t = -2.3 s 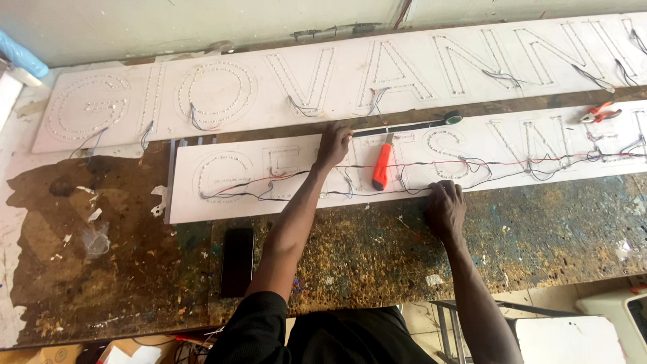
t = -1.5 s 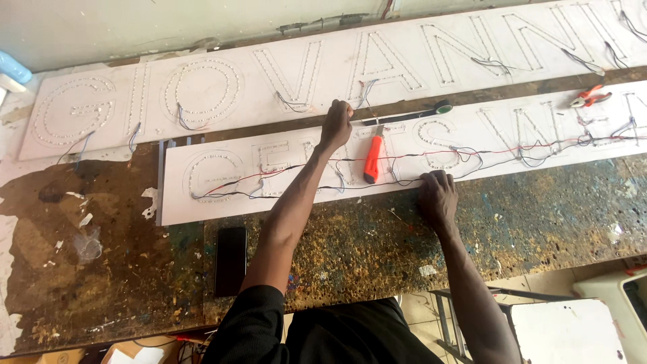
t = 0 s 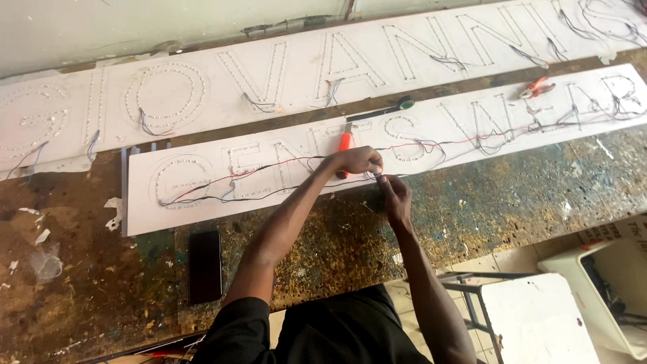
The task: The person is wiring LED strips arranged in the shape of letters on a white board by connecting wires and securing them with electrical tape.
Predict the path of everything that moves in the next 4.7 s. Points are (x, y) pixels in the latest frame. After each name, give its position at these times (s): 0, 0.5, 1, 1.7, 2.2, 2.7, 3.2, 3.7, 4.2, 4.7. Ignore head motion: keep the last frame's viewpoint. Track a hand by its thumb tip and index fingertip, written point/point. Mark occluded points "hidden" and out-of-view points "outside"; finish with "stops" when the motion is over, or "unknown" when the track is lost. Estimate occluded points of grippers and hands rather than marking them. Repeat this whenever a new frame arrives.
short strip of black electrical tape: (378, 174) hidden hidden hidden (439, 164) (435, 160) (435, 160) (437, 161) (438, 155) (439, 150)
long black wire: (380, 175) (431, 171) (453, 162) (445, 161) (459, 157) (456, 154) (456, 154) (459, 154) stops
left hand: (380, 172)/(383, 173) (423, 168)/(418, 171) (434, 167)/(434, 162) (422, 165)/(423, 164) (430, 166)/(433, 161) (431, 168)/(432, 156) (430, 165)/(434, 160) (429, 163)/(436, 162) (433, 164)/(434, 167) (439, 162)/(436, 163)
right hand: (381, 177)/(376, 182) (435, 180)/(427, 185) (463, 173)/(456, 177) (464, 175)/(456, 176) (450, 165)/(444, 167) (446, 160)/(438, 162) (446, 159)/(439, 161) (447, 159)/(443, 160) (448, 153)/(452, 150) (488, 132)/(496, 117)

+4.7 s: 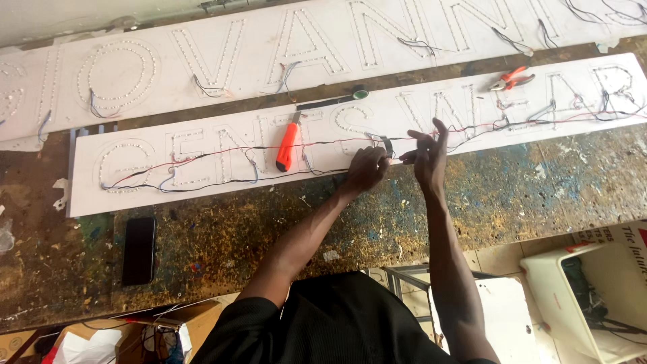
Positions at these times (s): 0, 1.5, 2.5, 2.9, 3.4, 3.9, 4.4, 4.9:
right hand: (425, 135)/(436, 118) (387, 159)/(386, 157) (385, 156)/(383, 157) (392, 158)/(392, 152) (397, 156)/(394, 151) (396, 156)/(398, 152) (384, 135)/(381, 131) (406, 130)/(404, 110)

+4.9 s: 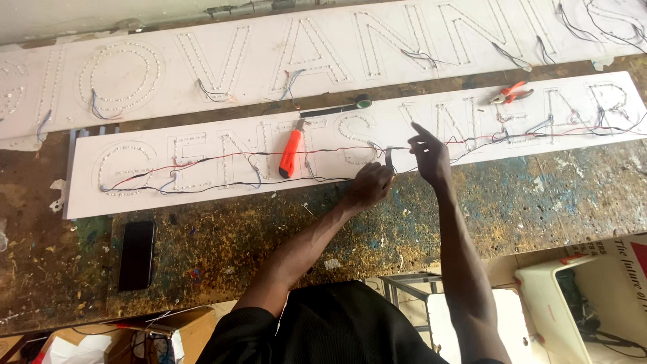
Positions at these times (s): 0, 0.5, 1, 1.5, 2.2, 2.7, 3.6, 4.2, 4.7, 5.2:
short strip of black electrical tape: (388, 158) (400, 177) (397, 168) (399, 166) (397, 159) (395, 154) (395, 155) (393, 154) (396, 158) (399, 153)
left hand: (390, 179)/(389, 180) (399, 177)/(394, 181) (393, 160)/(390, 169) (391, 162)/(396, 171) (397, 173)/(400, 174) (393, 165)/(394, 170) (392, 172)/(399, 167) stops
right hand: (412, 142)/(411, 122) (397, 180)/(394, 175) (394, 171)/(391, 175) (408, 164)/(406, 177) (412, 154)/(403, 166) (399, 171)/(405, 157) (399, 168)/(401, 166) (407, 168)/(407, 160) (402, 146)/(401, 153) (404, 146)/(403, 144)

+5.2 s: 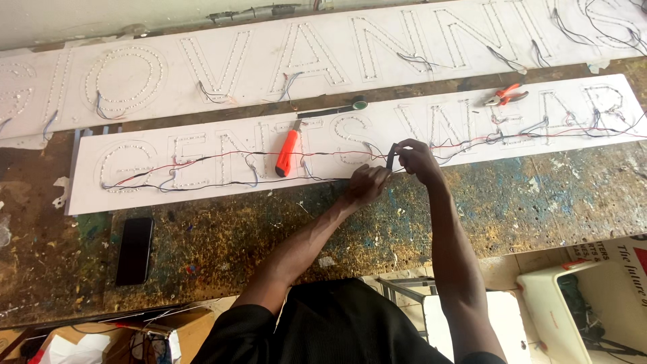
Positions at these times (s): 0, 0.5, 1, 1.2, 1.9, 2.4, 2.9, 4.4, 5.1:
right hand: (396, 148)/(395, 147) (398, 144)/(397, 139) (408, 162)/(407, 157) (392, 175)/(398, 167) (390, 164)/(397, 156) (391, 165)/(393, 161) (386, 173)/(390, 163) (395, 159)/(387, 162) (384, 156)/(380, 156)

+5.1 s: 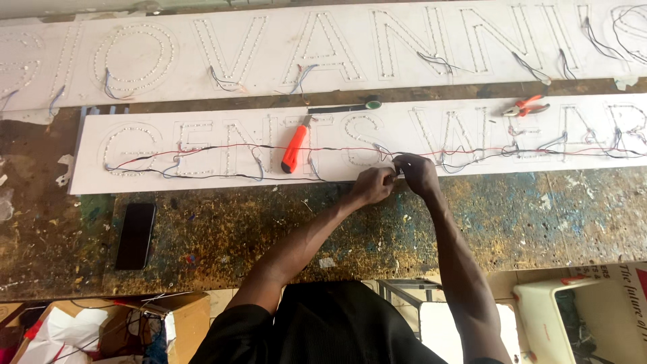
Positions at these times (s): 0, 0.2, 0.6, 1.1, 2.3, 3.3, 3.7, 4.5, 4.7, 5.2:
right hand: (395, 160)/(391, 161) (397, 160)/(393, 160) (393, 164)/(391, 159) (410, 174)/(416, 165) (403, 177)/(412, 175) (411, 179)/(411, 176) (411, 166)/(409, 164) (398, 163)/(397, 160) (402, 162)/(399, 157) (405, 159)/(407, 151)

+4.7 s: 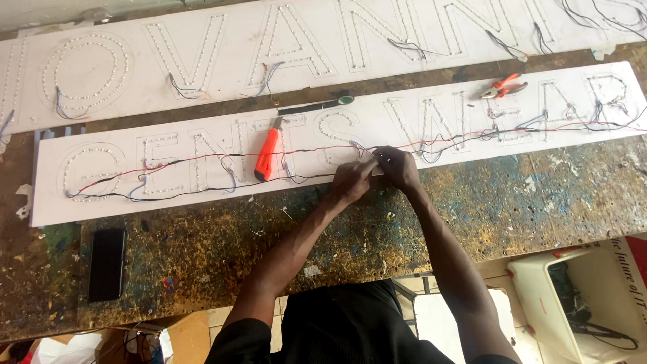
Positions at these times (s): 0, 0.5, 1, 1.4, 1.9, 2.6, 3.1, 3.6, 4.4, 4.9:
left hand: (368, 170)/(377, 166) (371, 170)/(374, 169) (380, 168)/(377, 165) (372, 157)/(375, 164) (374, 156)/(380, 163) (377, 160)/(382, 161) (372, 170)/(375, 170) (376, 162)/(378, 159) (372, 165)/(372, 166) (369, 167)/(376, 162)
right hand: (375, 156)/(372, 151) (377, 153)/(378, 144) (377, 168)/(380, 153) (373, 170)/(379, 151) (374, 167)/(381, 155) (379, 156)/(373, 155) (374, 152)/(369, 151) (369, 154)/(370, 148) (379, 164)/(385, 150) (380, 161)/(376, 159)

